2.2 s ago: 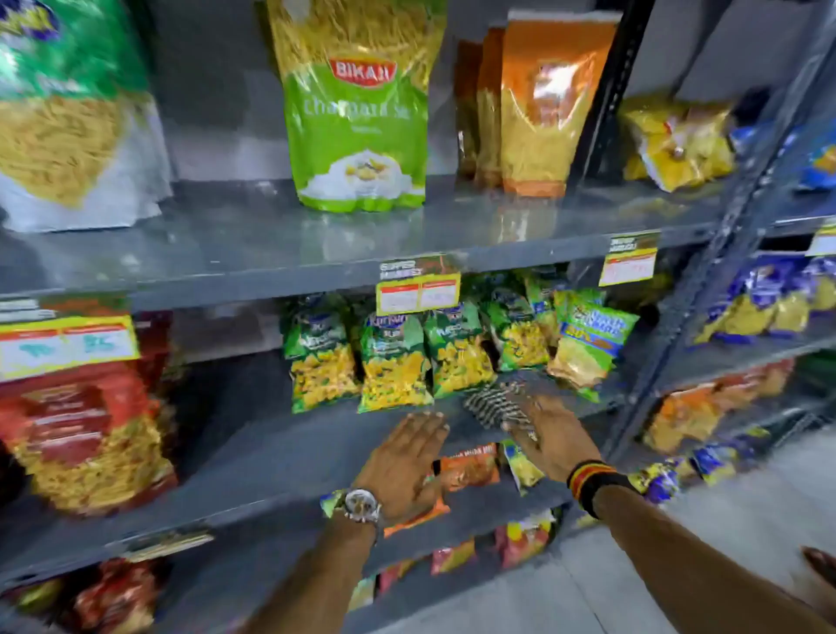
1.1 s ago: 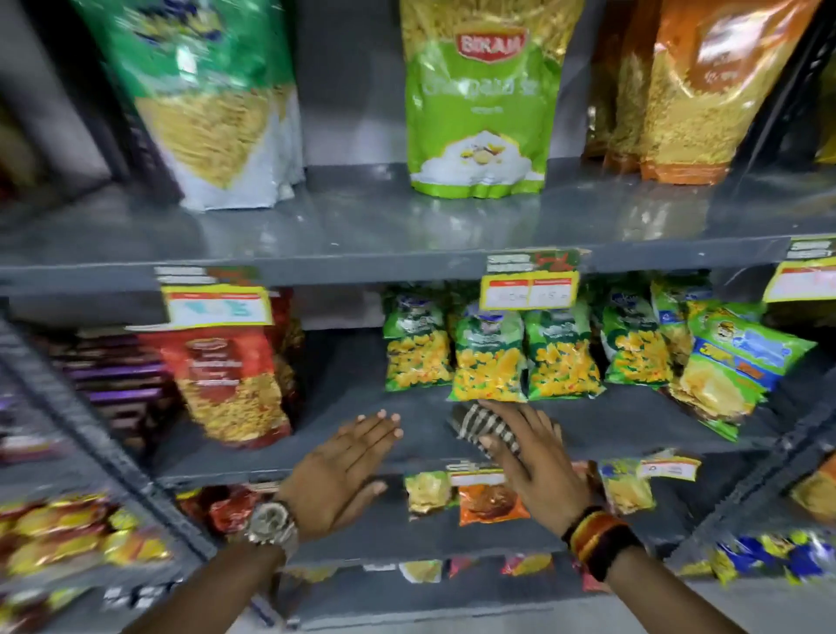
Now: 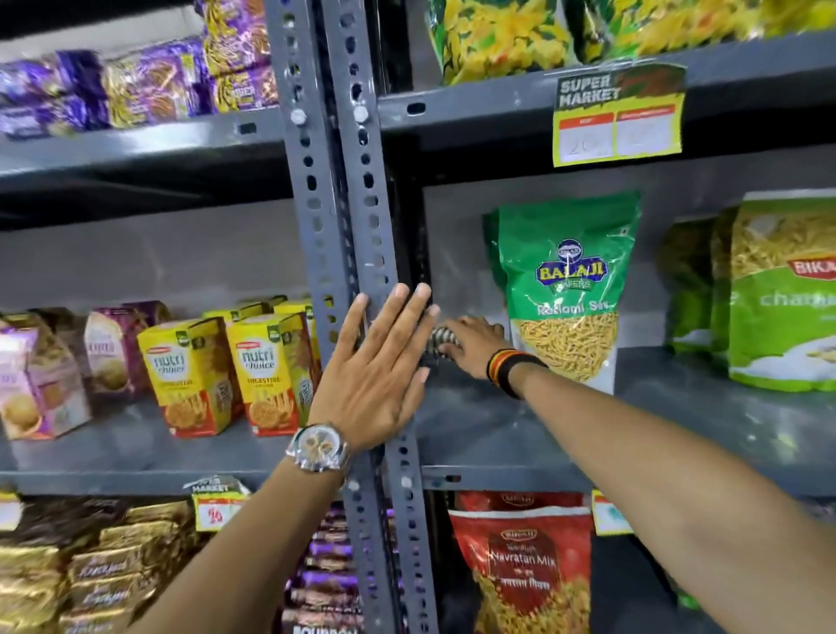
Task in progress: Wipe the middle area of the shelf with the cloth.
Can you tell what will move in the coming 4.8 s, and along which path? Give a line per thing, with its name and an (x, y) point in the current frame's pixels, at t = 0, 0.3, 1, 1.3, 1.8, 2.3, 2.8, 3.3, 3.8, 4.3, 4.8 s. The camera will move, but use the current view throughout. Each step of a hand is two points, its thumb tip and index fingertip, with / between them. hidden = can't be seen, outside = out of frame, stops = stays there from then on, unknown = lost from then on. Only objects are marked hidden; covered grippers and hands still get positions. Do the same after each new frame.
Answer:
checkered cloth: (443, 340) (446, 353) (436, 370) (434, 407) (443, 379) (455, 404) (479, 419) (505, 425) (564, 404) (701, 419) (760, 397)
left hand: (422, 362)/(425, 300) (420, 363)/(426, 303) (421, 362)/(426, 301) (423, 361)/(429, 303) (423, 362)/(429, 304) (422, 361)/(428, 304) (423, 362)/(431, 306) (423, 362)/(429, 305) (502, 452)/(484, 382) (557, 484)/(516, 416) (594, 486)/(541, 414)
right hand: (444, 347)/(444, 330) (451, 356)/(452, 342) (421, 374)/(421, 369) (440, 415)/(421, 409) (456, 381)/(435, 369) (458, 413)/(439, 402) (484, 425)/(463, 417) (511, 429)/(487, 420) (576, 400)/(550, 389) (687, 431)/(655, 419) (755, 400)/(722, 391)

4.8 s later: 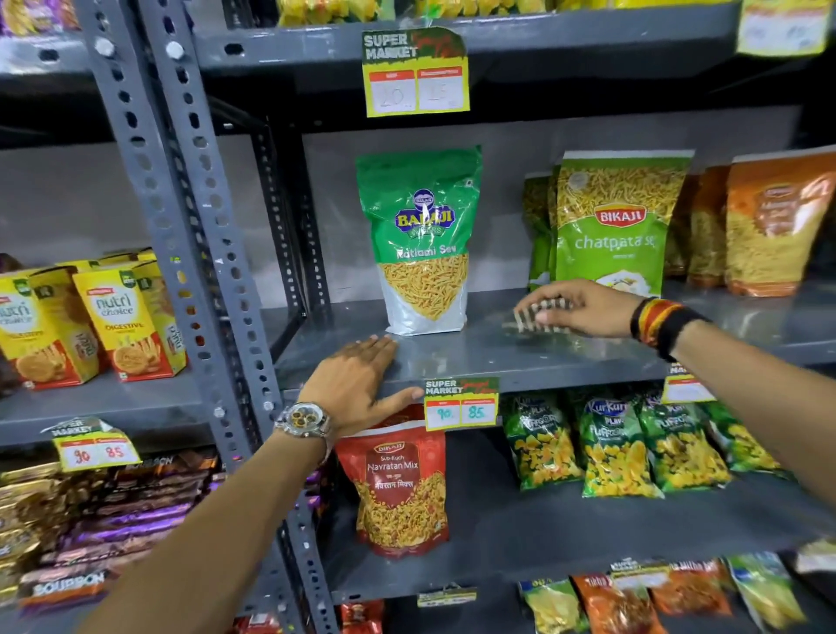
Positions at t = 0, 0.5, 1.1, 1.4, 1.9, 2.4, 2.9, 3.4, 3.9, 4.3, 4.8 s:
checkered cloth: (542, 316) (504, 336) (489, 282) (477, 291) (519, 313) (546, 344) (479, 301) (488, 296) (558, 350) (586, 354) (591, 307)
left hand: (417, 392)/(392, 343) (465, 390)/(437, 341) (479, 384)/(448, 338) (475, 386)/(447, 338) (479, 385)/(450, 336) (480, 384)/(448, 340) (477, 383)/(452, 336) (478, 383)/(452, 335) (480, 385)/(449, 342) (479, 385)/(450, 340) (557, 382)/(519, 335)
right hand: (538, 318)/(519, 313) (506, 335)/(488, 333) (495, 282)/(482, 279) (483, 290)/(469, 288) (512, 317)/(496, 317) (543, 347)/(522, 345) (487, 301)/(467, 296) (504, 293)/(479, 299) (554, 353)/(531, 353) (588, 353)/(563, 352) (599, 304)/(578, 300)

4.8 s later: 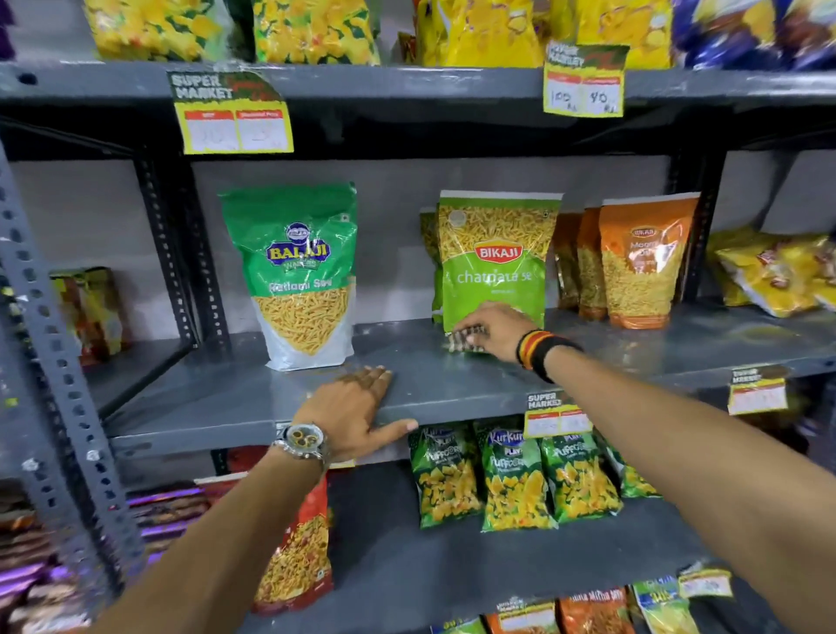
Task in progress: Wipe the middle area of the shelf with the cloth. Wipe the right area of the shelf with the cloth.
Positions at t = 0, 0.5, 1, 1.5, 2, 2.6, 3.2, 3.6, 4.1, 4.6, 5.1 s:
checkered cloth: (464, 340) (528, 380) (578, 357) (543, 336) (627, 373) (641, 321) (517, 302) (534, 313) (618, 313) (713, 351) (646, 328)
left hand: (411, 420)/(388, 370) (413, 417)/(389, 371) (426, 418)/(397, 370) (546, 399)/(499, 356) (543, 400)/(500, 358) (582, 394)/(536, 350) (590, 392)/(550, 349) (586, 395)/(551, 352) (589, 393)/(551, 352) (593, 394)/(547, 355) (671, 383)/(612, 344)
right hand: (470, 337)/(452, 333) (528, 379)/(505, 377) (578, 355)/(554, 355) (550, 332)/(530, 333) (627, 372)/(602, 370) (641, 322)/(619, 314) (533, 309)/(520, 302) (544, 314)/(527, 316) (613, 314)/(593, 308) (713, 353)/(685, 347) (653, 327)/(634, 325)

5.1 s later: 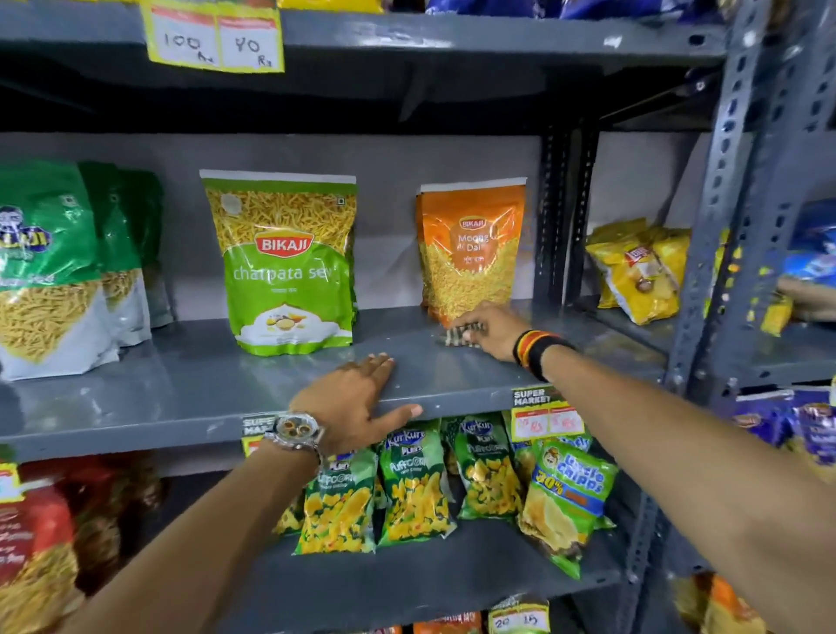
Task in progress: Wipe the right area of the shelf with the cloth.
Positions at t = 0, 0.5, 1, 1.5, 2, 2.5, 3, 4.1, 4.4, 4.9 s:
checkered cloth: (461, 335) (522, 337) (545, 315) (541, 342) (612, 368) (544, 291) (538, 312) (575, 341) (565, 389) (493, 541)
left hand: (420, 408)/(395, 355) (423, 404)/(393, 354) (487, 394)/(449, 338) (515, 397)/(478, 342) (522, 395)/(482, 343) (535, 394)/(501, 341) (538, 395)/(505, 343) (486, 402)/(456, 350) (483, 402)/(455, 356) (413, 559)/(403, 514)
right hand: (468, 334)/(447, 331) (523, 335)/(501, 334) (549, 314)/(529, 309) (542, 339)/(523, 336) (612, 366)/(584, 363) (552, 294)/(544, 291) (552, 313)/(531, 313) (588, 337)/(565, 337) (572, 385)/(544, 379) (500, 539)/(477, 523)

